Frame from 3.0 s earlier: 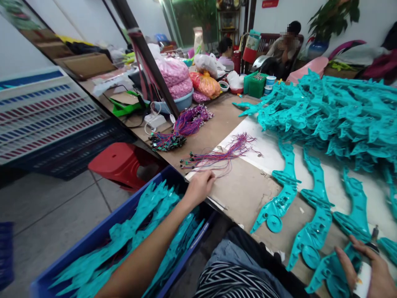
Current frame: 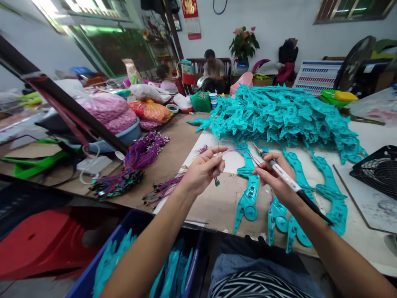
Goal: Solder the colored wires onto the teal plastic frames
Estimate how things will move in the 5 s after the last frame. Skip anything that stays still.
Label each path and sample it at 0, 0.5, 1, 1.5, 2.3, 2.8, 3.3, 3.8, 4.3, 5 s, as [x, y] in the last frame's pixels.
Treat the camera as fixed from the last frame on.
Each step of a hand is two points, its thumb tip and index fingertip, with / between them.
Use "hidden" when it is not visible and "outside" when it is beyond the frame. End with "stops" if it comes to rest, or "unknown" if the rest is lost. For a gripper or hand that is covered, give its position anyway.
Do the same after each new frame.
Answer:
white soldering iron: [285, 177] [287, 190] [289, 184] [286, 183] [358, 196] outside outside outside [311, 234] [305, 234]
red and blue wire harness: [231, 150] [245, 165] [243, 174] [244, 177] [249, 179] [256, 177] [254, 174] [256, 172] [254, 178] [254, 181]
left hand: [228, 155]/[228, 151] [240, 168]/[241, 162] [231, 174]/[232, 173] [232, 175]/[229, 181] [254, 201]/[249, 204] [266, 201]/[252, 204] [255, 190]/[245, 194] [257, 187]/[251, 190] [253, 197]/[253, 200] [253, 198]/[252, 201]
right hand: [255, 167]/[264, 160] [265, 185]/[266, 180] [266, 180]/[269, 177] [266, 180]/[267, 177] [343, 183]/[329, 172] outside/[396, 204] outside outside/[390, 200] [285, 217]/[278, 208] [280, 218]/[272, 208]

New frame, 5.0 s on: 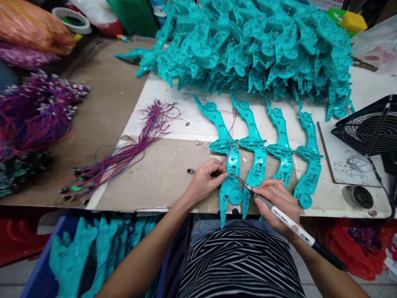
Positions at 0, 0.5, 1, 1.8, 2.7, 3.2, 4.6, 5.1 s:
white soldering iron: [285, 219] [285, 217] [284, 215] [297, 206] [253, 185] [285, 212] [285, 214] [289, 191]
left hand: [227, 173]/[226, 176] [227, 174]/[226, 177] [227, 175]/[226, 177] [227, 174]/[226, 177] [227, 167]/[229, 169] stops
right hand: [257, 198]/[248, 190] [259, 196]/[251, 190] [257, 195]/[251, 192] [270, 185]/[266, 177] [236, 166]/[231, 160] [258, 188]/[250, 184] [260, 189]/[253, 184] [269, 172]/[269, 161]

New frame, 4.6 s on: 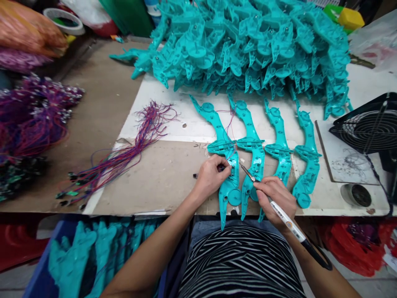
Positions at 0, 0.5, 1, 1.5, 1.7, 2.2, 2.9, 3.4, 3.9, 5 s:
white soldering iron: [283, 215] [287, 191] [270, 184] [274, 186] [274, 188] [277, 187] [279, 190] [279, 191] [295, 191] [282, 138]
teal plastic bow frame: [227, 149] [227, 149] [223, 145] [212, 145] stops
teal plastic bow frame: [282, 152] [282, 152] [283, 153] [287, 155] [288, 155] [288, 160] [288, 160] [288, 160] [291, 157] [295, 157]
red and blue wire harness: [231, 153] [230, 153] [227, 142] [213, 124] [205, 118] [206, 146] stops
red and blue wire harness: hidden hidden hidden hidden hidden hidden [86, 165] outside hidden [256, 151]
left hand: [227, 167]/[228, 170] [227, 167]/[228, 168] [236, 171]/[233, 156] [220, 123]/[217, 121] [207, 112]/[209, 115] [142, 135]/[143, 133] [82, 173]/[79, 178] outside unknown
right hand: [258, 190]/[251, 185] [267, 173]/[267, 161] [256, 171]/[256, 157] [261, 174]/[260, 160] [262, 173]/[260, 160] [263, 182]/[264, 160] [264, 184]/[268, 158] [264, 182]/[266, 162] [280, 171]/[281, 157] [267, 131]/[262, 124]

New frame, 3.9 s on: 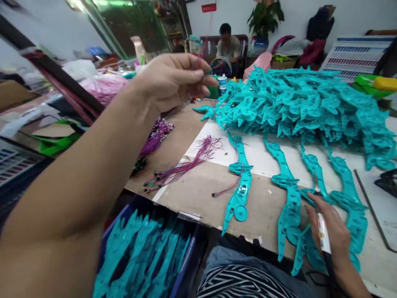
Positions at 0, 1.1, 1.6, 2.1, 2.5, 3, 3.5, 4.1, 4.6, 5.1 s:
white soldering iron: [323, 232] [308, 177] [375, 269] [369, 270] [366, 269] [372, 255] [335, 223] [358, 255] [367, 284] [378, 289]
red and blue wire harness: [209, 89] [276, 183] [279, 178] [278, 179] [278, 179] [278, 179] [281, 179] [272, 175] stops
left hand: [199, 71]/[208, 70] [293, 201]/[284, 202] [292, 199]/[290, 201] [290, 200]/[289, 201] [291, 200]/[289, 201] [289, 200]/[289, 201] [289, 201]/[288, 195] [286, 206]/[288, 209] stops
right hand: [306, 207]/[307, 194] [293, 168]/[289, 162] [332, 229]/[328, 222] [325, 229]/[320, 222] [326, 230]/[320, 221] [333, 219]/[330, 206] [311, 200]/[309, 187] [319, 221]/[315, 210] [323, 239]/[315, 236] [330, 242]/[324, 236]

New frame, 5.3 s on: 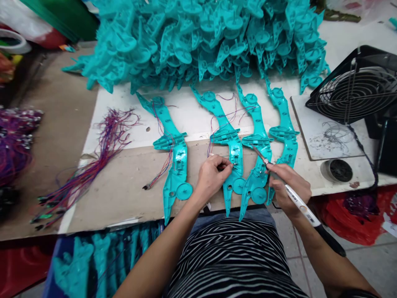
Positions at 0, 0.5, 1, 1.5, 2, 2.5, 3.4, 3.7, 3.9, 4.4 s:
white soldering iron: [296, 199] [277, 178] [269, 166] [268, 169] [241, 176] [241, 175] [239, 179] [238, 182] [244, 186] [264, 154]
teal plastic bow frame: [230, 138] [230, 138] [230, 139] [176, 142] [165, 144] stops
teal plastic bow frame: [261, 143] [261, 143] [260, 145] [257, 149] [224, 153] [223, 152] [224, 155] [219, 157] [215, 161] [208, 190]
red and blue wire harness: [212, 136] [212, 135] [230, 122] [195, 130] [188, 129] stops
red and blue wire harness: hidden hidden hidden hidden hidden [48, 182] outside outside hidden hidden
left hand: [230, 166]/[231, 167] [229, 165]/[230, 166] [239, 164]/[224, 144] [189, 180]/[178, 150] [84, 183]/[83, 176] [20, 194]/[19, 198] unknown
right hand: [270, 179]/[266, 166] [261, 160]/[260, 149] [258, 153]/[258, 139] [256, 156]/[255, 141] [224, 170]/[229, 147] [223, 170]/[229, 148] [222, 170]/[224, 151] [219, 172]/[218, 155] [224, 166]/[223, 152] [175, 147]/[213, 76]

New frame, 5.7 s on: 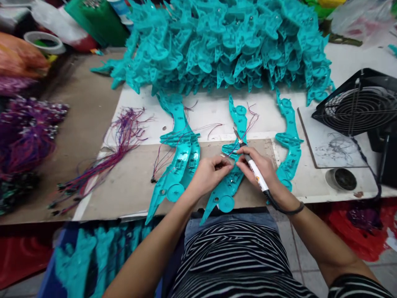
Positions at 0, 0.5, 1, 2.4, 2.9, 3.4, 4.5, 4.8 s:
white soldering iron: [256, 172] [272, 175] [322, 229] [309, 219] [267, 184] [289, 195] [300, 225] [299, 225]
teal plastic bow frame: [236, 153] [245, 151] stops
red and blue wire harness: [239, 145] [243, 139] [248, 141] [248, 141] [249, 143] [252, 143] stops
left hand: [234, 166]/[232, 171] [240, 169]/[239, 174] [247, 175]/[246, 178] [246, 176]/[245, 179] [246, 176]/[245, 176] [248, 169]/[248, 172] stops
right hand: [238, 164]/[235, 155] [256, 164]/[251, 154] [282, 198]/[277, 197] [277, 195]/[274, 183] [250, 166]/[243, 159] [264, 175]/[262, 162] [272, 195]/[266, 190] [272, 195]/[267, 190]

